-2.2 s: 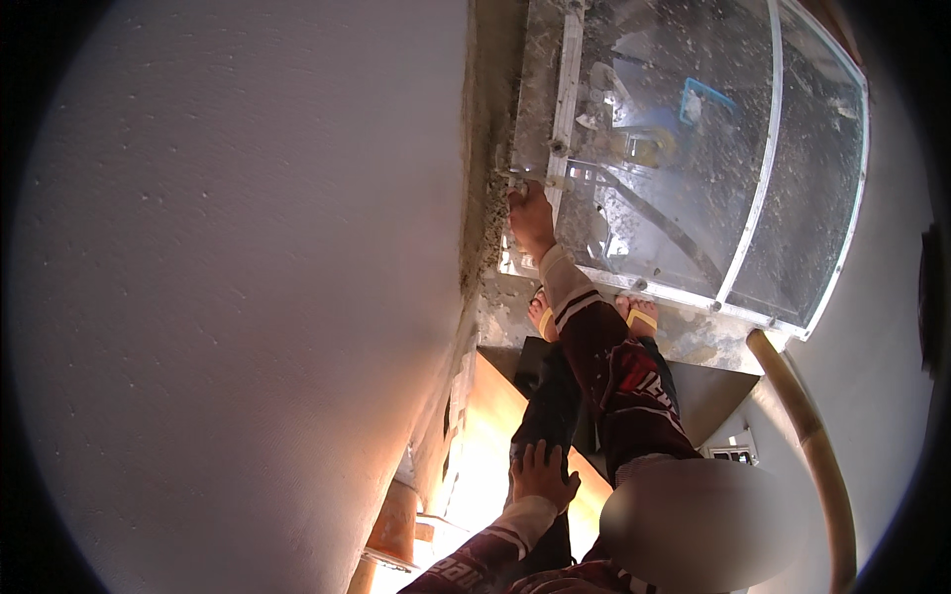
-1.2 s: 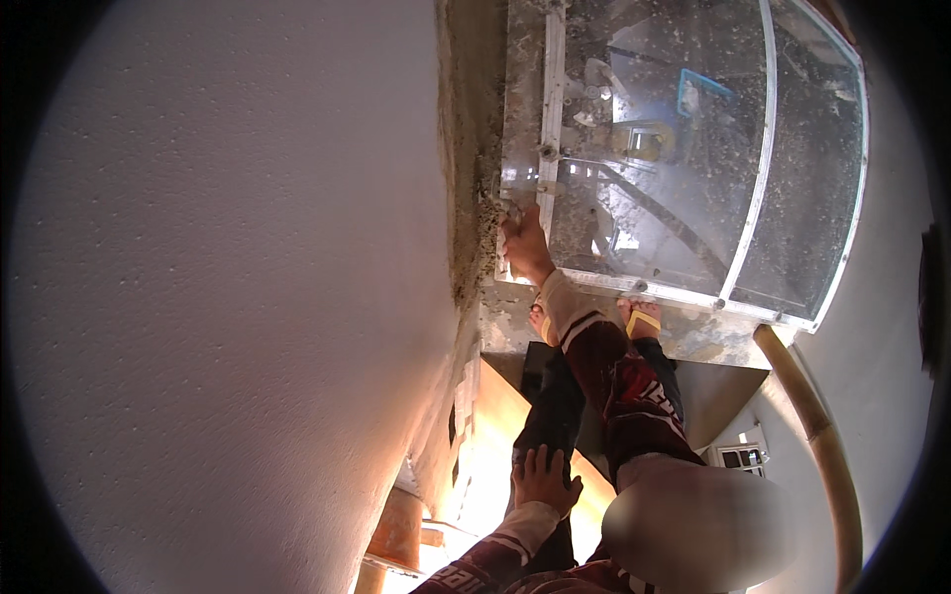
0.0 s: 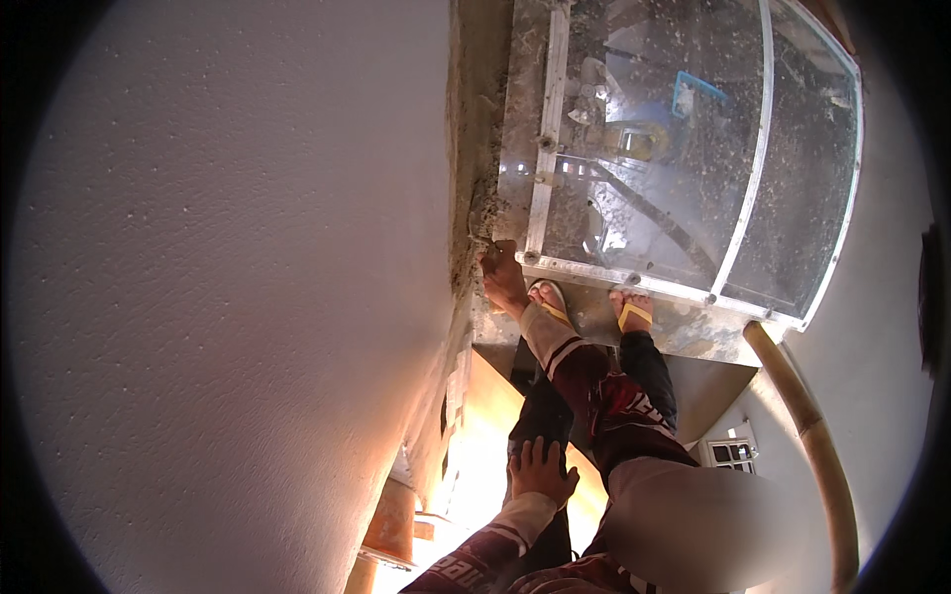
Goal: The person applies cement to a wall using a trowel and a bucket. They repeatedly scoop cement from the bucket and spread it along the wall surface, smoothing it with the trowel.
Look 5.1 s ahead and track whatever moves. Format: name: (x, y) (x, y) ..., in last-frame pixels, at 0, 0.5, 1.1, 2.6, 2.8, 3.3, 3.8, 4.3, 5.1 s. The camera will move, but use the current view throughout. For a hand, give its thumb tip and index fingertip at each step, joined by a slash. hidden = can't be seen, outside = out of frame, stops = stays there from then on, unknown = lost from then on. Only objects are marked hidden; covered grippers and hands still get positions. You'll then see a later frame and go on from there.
metal trowel with wooden handle: (486, 244) (489, 209) (480, 246) (453, 174) (519, 273) (741, 331) (756, 335) (779, 376) (638, 537)
left hand: (573, 470)/(555, 442) (574, 471)/(555, 444) (572, 471)/(554, 443) (569, 463)/(549, 433) (568, 458)/(548, 427) (575, 488)/(536, 441) (522, 510)/(503, 486) (529, 519)/(530, 519) (547, 530)/(552, 523)
right hand: (482, 253)/(498, 244) (486, 218)/(501, 213) (477, 255)/(492, 249) (470, 198)/(490, 183) (518, 284)/(540, 256) (723, 365)/(736, 353) (754, 384)/(764, 351) (778, 424)/(792, 387) (681, 545)/(685, 533)

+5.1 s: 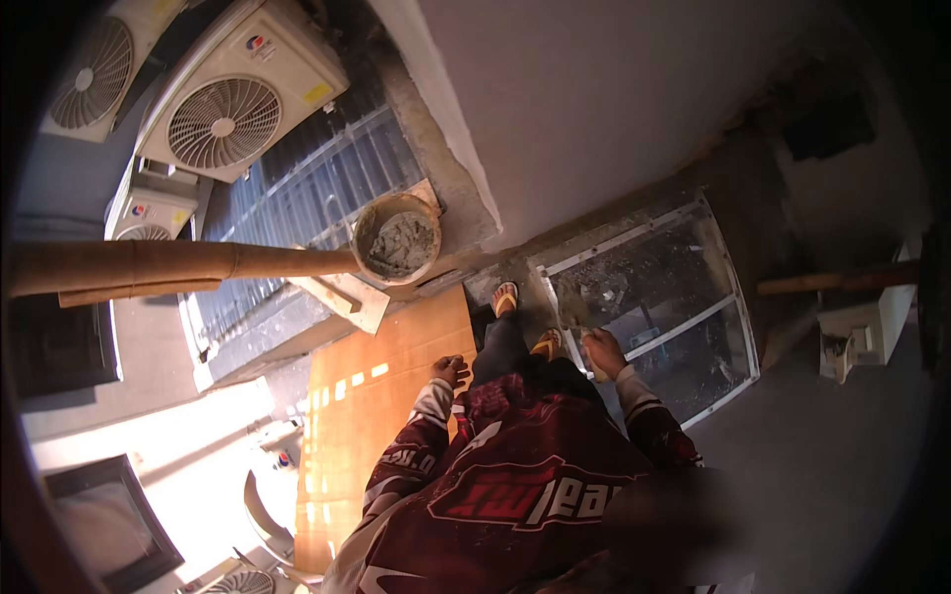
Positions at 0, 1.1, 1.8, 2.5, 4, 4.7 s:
metal trowel with wooden handle: (575, 316) (442, 255) (467, 261) (470, 242) (426, 244) (560, 297)
left hand: (461, 354)/(462, 357) (387, 280)/(393, 291) (379, 282)/(386, 289) (388, 280)/(394, 287) (390, 276)/(401, 284) (420, 380)/(426, 384)
right hand: (585, 337)/(583, 343) (475, 273)/(469, 258) (498, 289)/(492, 273) (487, 268)/(496, 263) (449, 275)/(438, 251) (584, 333)/(588, 312)

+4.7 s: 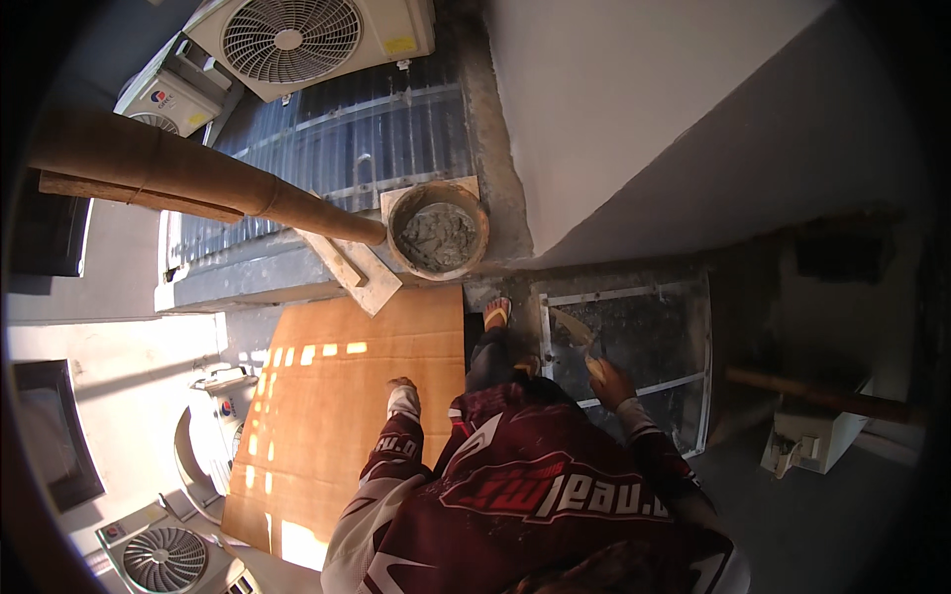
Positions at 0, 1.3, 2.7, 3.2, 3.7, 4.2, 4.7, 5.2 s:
metal trowel with wooden handle: (580, 339) (617, 375) (605, 329) (534, 279) (454, 216) (458, 239) (432, 275) (461, 243)
left hand: (405, 371)/(410, 377) (475, 403)/(475, 383) (430, 237)/(421, 243) (423, 250)/(410, 253) (420, 247)/(416, 256) (400, 248)/(398, 262) stops
right hand: (592, 378)/(600, 359) (610, 404)/(619, 398) (608, 370)/(614, 361) (547, 320)/(554, 302) (459, 228)/(466, 230) (477, 260)/(481, 245) (447, 290)/(453, 295) (474, 264)/(477, 250)

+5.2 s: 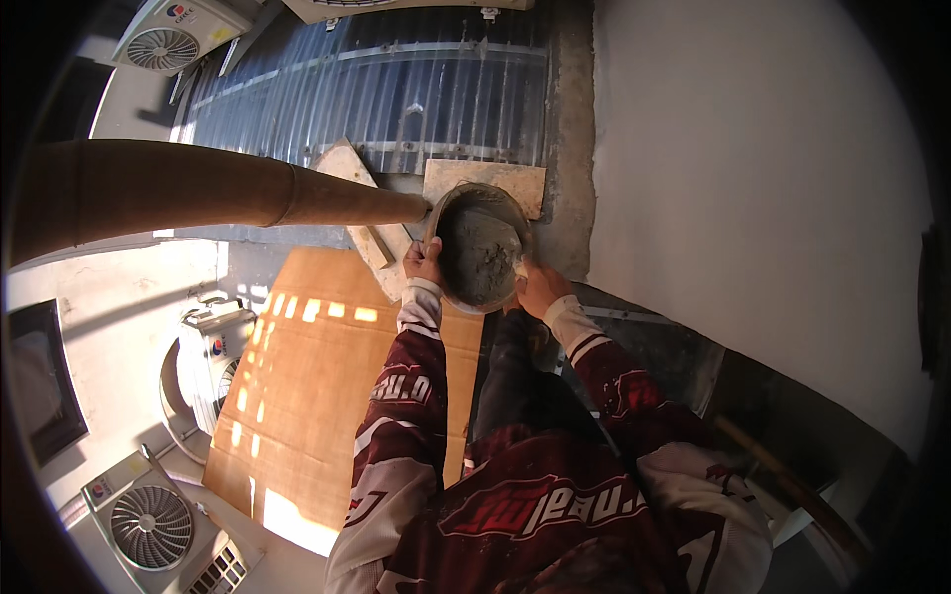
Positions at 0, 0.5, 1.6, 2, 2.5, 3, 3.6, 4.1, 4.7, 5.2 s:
metal trowel with wooden handle: (510, 252) (478, 274) (485, 261) (561, 260) (572, 266) (578, 243) (578, 268) (568, 254) (571, 261) (583, 256)
left hand: (437, 238)/(429, 256) (443, 237)/(434, 256) (433, 236)/(431, 252) (422, 238)/(420, 254) (425, 234)/(422, 251) (441, 228)/(436, 247) (442, 228)/(442, 237) stops
right hand: (519, 283)/(525, 263) (498, 297)/(498, 285) (510, 287)/(508, 294) (575, 261)/(557, 267) (565, 284)/(565, 286) (557, 260)/(567, 261) (564, 288)/(577, 282) (547, 276)/(562, 268) (553, 284)/(570, 274) (565, 277)/(580, 270)

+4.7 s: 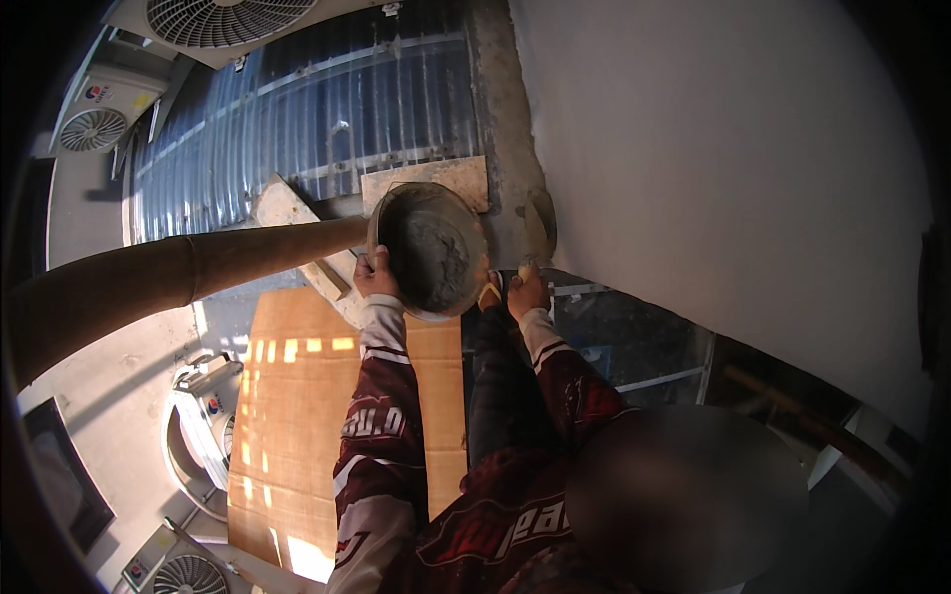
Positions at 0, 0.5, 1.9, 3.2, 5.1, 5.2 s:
metal trowel with wooden handle: (532, 248) (544, 240) (562, 315) (471, 194) (454, 192) (468, 189)
round cement bucket: (428, 249) (431, 248) (442, 235) (439, 170) (418, 161) (417, 162)
left hand: (380, 245)/(382, 259) (384, 245)/(385, 254) (407, 235)/(399, 226) (409, 165)/(410, 143) (374, 171)/(371, 166) (373, 172)/(370, 167)
right hand: (517, 276)/(534, 262) (528, 267)/(544, 255) (562, 361)/(571, 339) (483, 228)/(485, 204) (472, 210)/(468, 213) (479, 208)/(473, 212)

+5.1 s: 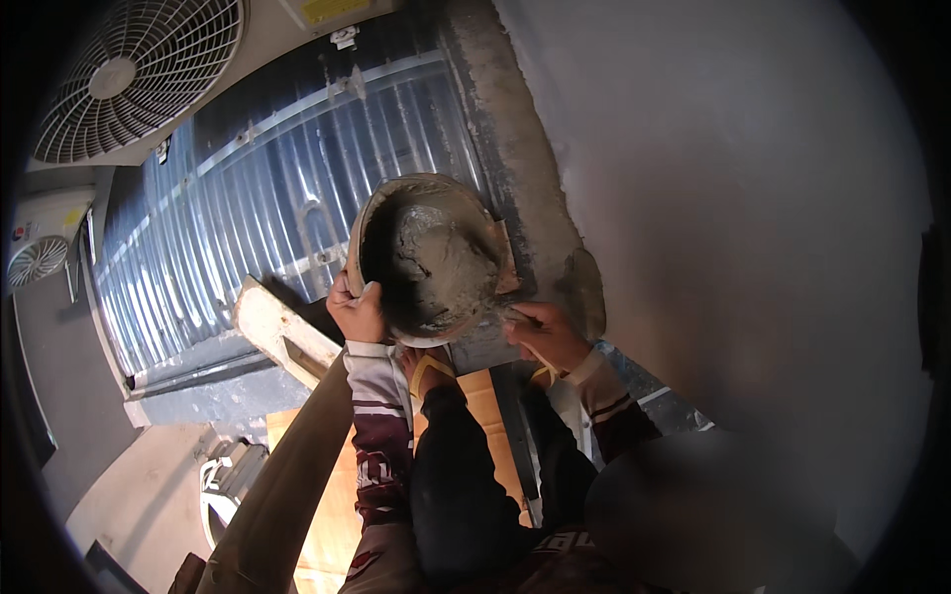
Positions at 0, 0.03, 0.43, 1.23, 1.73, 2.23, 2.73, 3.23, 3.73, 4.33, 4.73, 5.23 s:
metal trowel with wooden handle: (483, 297) (499, 290) (578, 305) (564, 299) (562, 330) (556, 277) (568, 322) (570, 339) (581, 378) (585, 384) (507, 292) (448, 306)
left hand: (371, 283)/(367, 278) (370, 285)/(366, 280) (376, 282)/(372, 281) (381, 277)/(377, 263) (376, 279)/(372, 271) (377, 276)/(373, 268) (379, 275)/(377, 270) (387, 273)/(383, 269) (389, 273)/(385, 271) (386, 274)/(383, 268) (401, 280)/(394, 280) (402, 287)/(400, 278)
right hand: (513, 322)/(503, 319) (521, 318)/(510, 317) (587, 327)/(568, 326) (548, 328)/(563, 306) (544, 364)/(558, 342) (542, 301)/(557, 284) (552, 347)/(568, 332) (555, 378)/(569, 357) (580, 406)/(593, 390) (588, 408)/(601, 391) (531, 349)/(536, 323) (477, 330)/(470, 315)

